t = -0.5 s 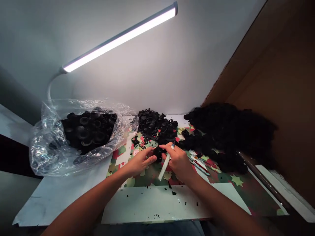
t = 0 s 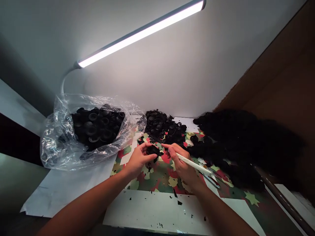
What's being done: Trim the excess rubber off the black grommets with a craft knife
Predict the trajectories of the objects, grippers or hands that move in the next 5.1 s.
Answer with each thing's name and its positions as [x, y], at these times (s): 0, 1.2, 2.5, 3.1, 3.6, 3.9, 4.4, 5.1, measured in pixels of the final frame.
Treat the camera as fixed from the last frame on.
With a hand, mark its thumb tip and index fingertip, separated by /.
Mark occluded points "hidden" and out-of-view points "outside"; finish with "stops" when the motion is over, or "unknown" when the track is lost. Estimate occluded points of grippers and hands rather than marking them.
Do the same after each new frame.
white craft knife: [192, 164] [189, 156] [171, 172] [165, 177] [169, 154] [176, 160] [162, 178] [175, 154]
black rubber grommet: [153, 152] [155, 152] [157, 155] [155, 157] [156, 158] [157, 157] [153, 158] [157, 159]
left hand: [158, 155]/[155, 146] [158, 159]/[156, 141] [158, 157]/[159, 150] [159, 158]/[160, 156] [158, 158]/[159, 158] [157, 157]/[159, 157] [157, 158]/[159, 159] [159, 158]/[160, 161]
right hand: [171, 148]/[163, 146] [173, 146]/[174, 152] [161, 157]/[161, 154] [164, 159]/[159, 160] [172, 151]/[171, 153] [169, 152]/[165, 152] [163, 158]/[158, 158] [172, 149]/[171, 152]

